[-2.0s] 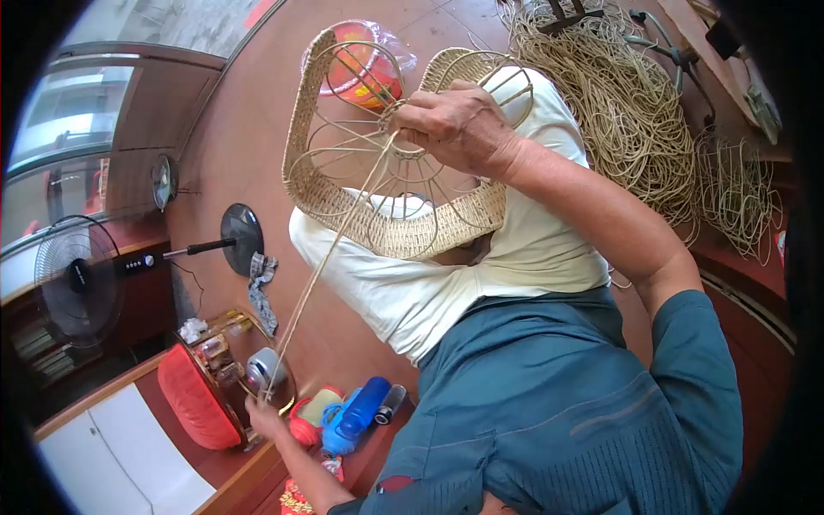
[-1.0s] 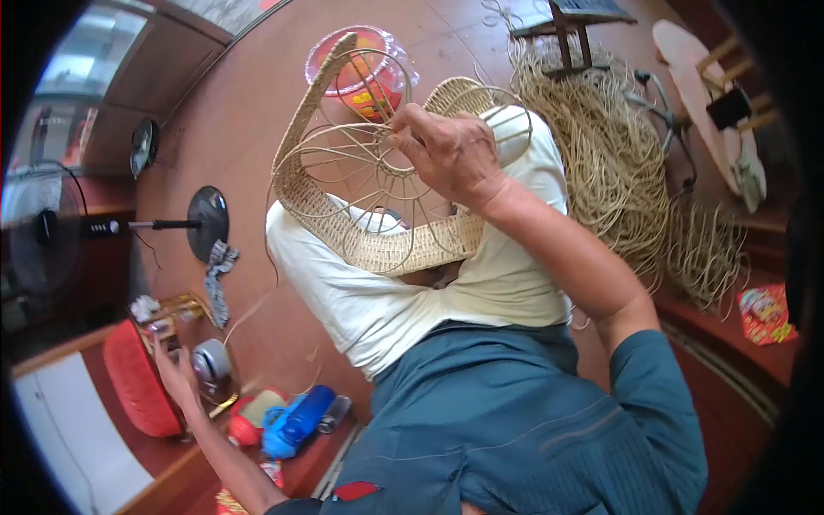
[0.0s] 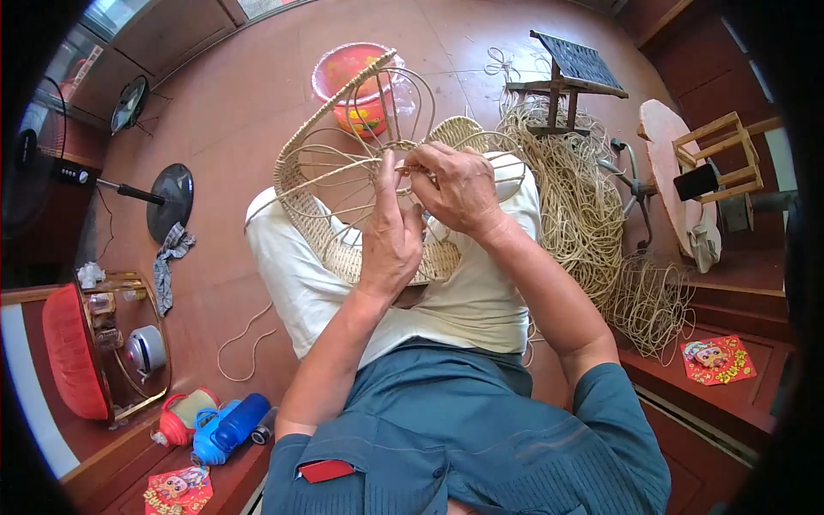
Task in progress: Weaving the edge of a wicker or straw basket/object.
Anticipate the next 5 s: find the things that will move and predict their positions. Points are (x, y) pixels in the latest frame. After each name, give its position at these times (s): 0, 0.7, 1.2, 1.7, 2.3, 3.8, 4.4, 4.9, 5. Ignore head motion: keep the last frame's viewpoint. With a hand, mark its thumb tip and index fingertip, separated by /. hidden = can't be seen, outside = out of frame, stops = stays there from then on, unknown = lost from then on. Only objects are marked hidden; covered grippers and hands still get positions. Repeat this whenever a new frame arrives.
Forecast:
partly woven wire-frame basket: (371, 187) (390, 187) (379, 184) (394, 183) (392, 186) (400, 175) stops
long straw weaving cord: (315, 179) (304, 243) (228, 265) (239, 246) (302, 130) (396, 72) (393, 60) (387, 73) (219, 276)
left hand: (412, 206)/(379, 152) (225, 315)/(211, 285) (99, 401)/(84, 386) (116, 320)/(117, 304) (381, 151)/(378, 147) (394, 54)/(384, 50) (387, 41)/(381, 40) (374, 13)/(373, 10) (372, 59)/(374, 52)
right hand: (416, 171)/(415, 164) (404, 178)/(410, 173) (392, 173)/(403, 167) (401, 173)/(412, 169) (401, 172)/(412, 167) (409, 70)/(410, 69) (396, 65)/(401, 62) (400, 67)/(399, 66) (393, 67)/(392, 69)

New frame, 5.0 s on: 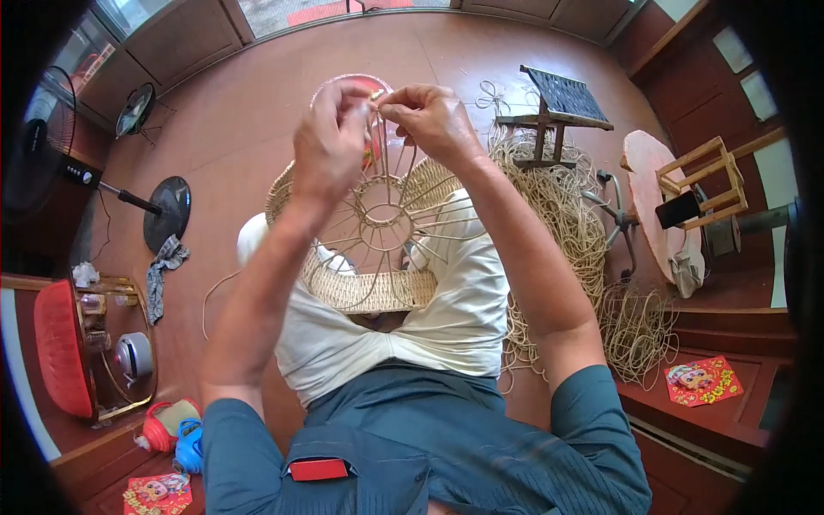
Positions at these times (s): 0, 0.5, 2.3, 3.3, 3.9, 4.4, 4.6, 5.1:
long straw weaving cord: (212, 291) (210, 299) (275, 168) (217, 326) (215, 326) (198, 355) (339, 129) (185, 208)
left hand: (363, 99)/(365, 92) (380, 130)/(369, 129) (57, 276)/(58, 271) (388, 126)/(387, 134) (387, 135)/(376, 147) (366, 99)/(375, 125) (277, 136)/(289, 164) (48, 344)/(59, 348)
right hand: (382, 105)/(382, 106) (384, 110)/(384, 112) (384, 104)/(384, 112) (406, 112)/(404, 128) (381, 110)/(374, 113) (380, 121)/(380, 117) (381, 117)/(383, 116) (375, 111)/(373, 114)

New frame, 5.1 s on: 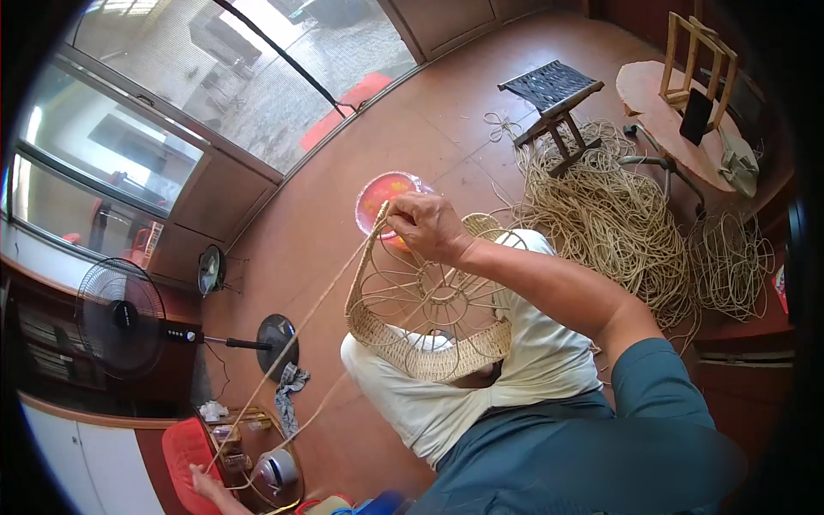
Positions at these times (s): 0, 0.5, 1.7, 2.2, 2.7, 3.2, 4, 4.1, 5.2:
long straw weaving cord: (294, 337) (350, 320) (377, 240) (349, 436) (352, 434) (429, 262) (491, 364) (479, 393) hidden
left hand: (187, 463)/(198, 465) (291, 302)/(285, 288) (353, 200)/(356, 200) (406, 232)/(411, 224) (412, 249)/(417, 245) (430, 277)/(430, 276) (456, 304)/(459, 298) (456, 307)/(459, 301) unknown
right hand: (394, 217)/(395, 219) (395, 213)/(398, 215) (396, 214)/(398, 217) (398, 213)/(401, 215) (402, 214)/(403, 213) (448, 317)/(441, 291) (497, 404)/(502, 401) (498, 383)/(499, 379) (437, 276)/(442, 270)

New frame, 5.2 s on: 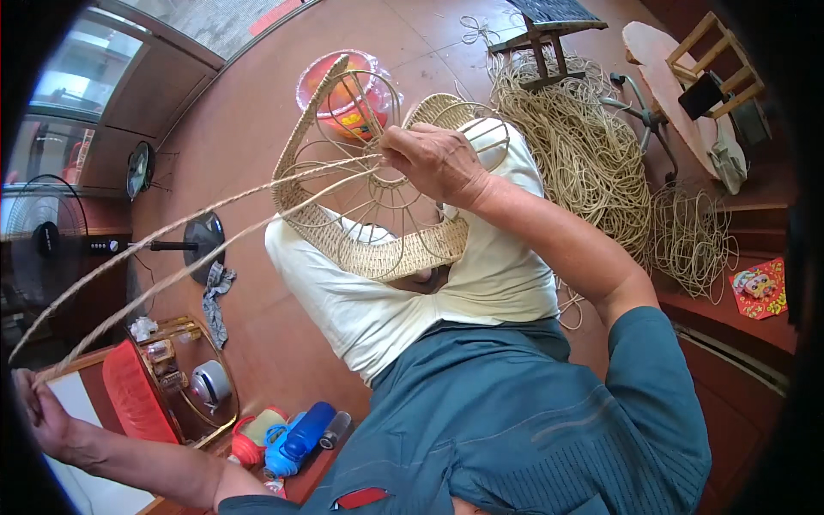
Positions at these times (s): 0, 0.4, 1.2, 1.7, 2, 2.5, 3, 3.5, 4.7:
partly woven wire-frame basket: (384, 178) (381, 177) (380, 178) (363, 168) (361, 173) (383, 177) (372, 178) (381, 174) (383, 178)
long straw weaving cord: hidden hidden (383, 349) (303, 294) (301, 275) (287, 250) (208, 278) (263, 310) (368, 209)
right hand: (387, 156)/(394, 150) (389, 163)/(389, 156) (392, 167)/(392, 161) (403, 165)/(389, 155) (405, 162)/(390, 156) (385, 165)/(390, 150) (382, 161)/(383, 150) (385, 157)/(389, 150) (393, 171)/(393, 159)

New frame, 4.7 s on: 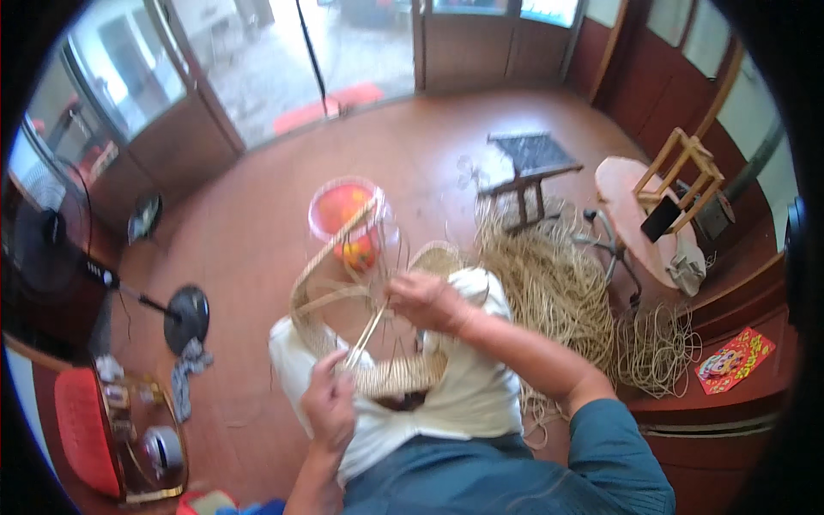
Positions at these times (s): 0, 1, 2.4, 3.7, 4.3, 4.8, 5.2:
long straw weaving cord: (367, 335) (317, 288) (304, 310) (213, 352) (263, 423) (262, 402) (252, 397)
left hand: (339, 372)/(332, 349) (229, 350)/(232, 339) (402, 321)/(371, 287) unknown
right hand: (389, 304)/(391, 294) (377, 291)/(385, 283) (396, 294)/(388, 278) (382, 298)/(388, 291) (380, 292)/(380, 286) (404, 296)/(392, 288) (402, 292)/(390, 291)

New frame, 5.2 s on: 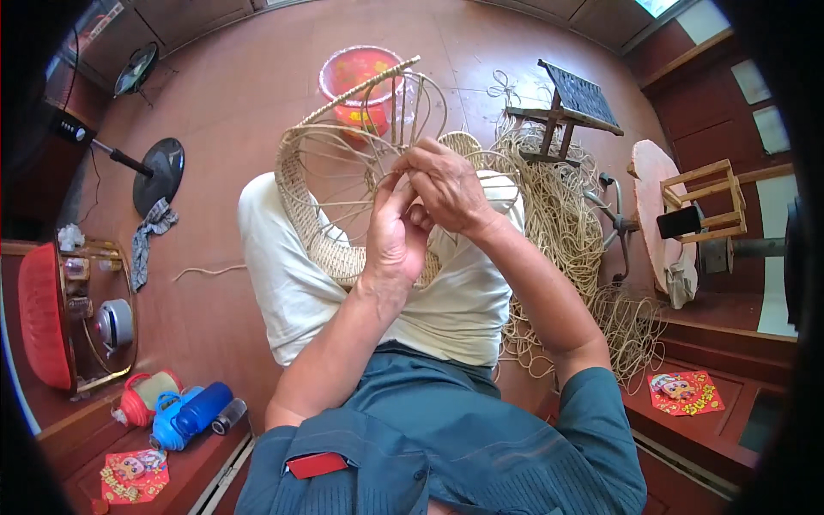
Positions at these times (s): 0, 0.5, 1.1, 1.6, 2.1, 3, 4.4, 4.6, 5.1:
partly woven wire-frame basket: (373, 178) (380, 180) (378, 178) (378, 177) (378, 179) (376, 177) (365, 194) (380, 188) (384, 190)
long straw weaving cord: (212, 272) (209, 280) (325, 154) (333, 154) (337, 151) (372, 196) (215, 228) (324, 179) (228, 309)
left hand: (406, 185)/(411, 164) (390, 188)/(399, 178) (383, 191)/(398, 172) (387, 190)/(400, 176) (387, 192)/(395, 187) (352, 204)/(356, 218) (45, 194)/(49, 185) (284, 269)/(325, 231) outside
right hand: (418, 179)/(403, 174) (409, 192)/(397, 184) (400, 199)/(389, 186) (402, 201)/(389, 186) (403, 200)/(389, 186) (385, 195)/(384, 182) (377, 189)/(381, 186) (405, 182)/(408, 183) (408, 180)/(411, 178)

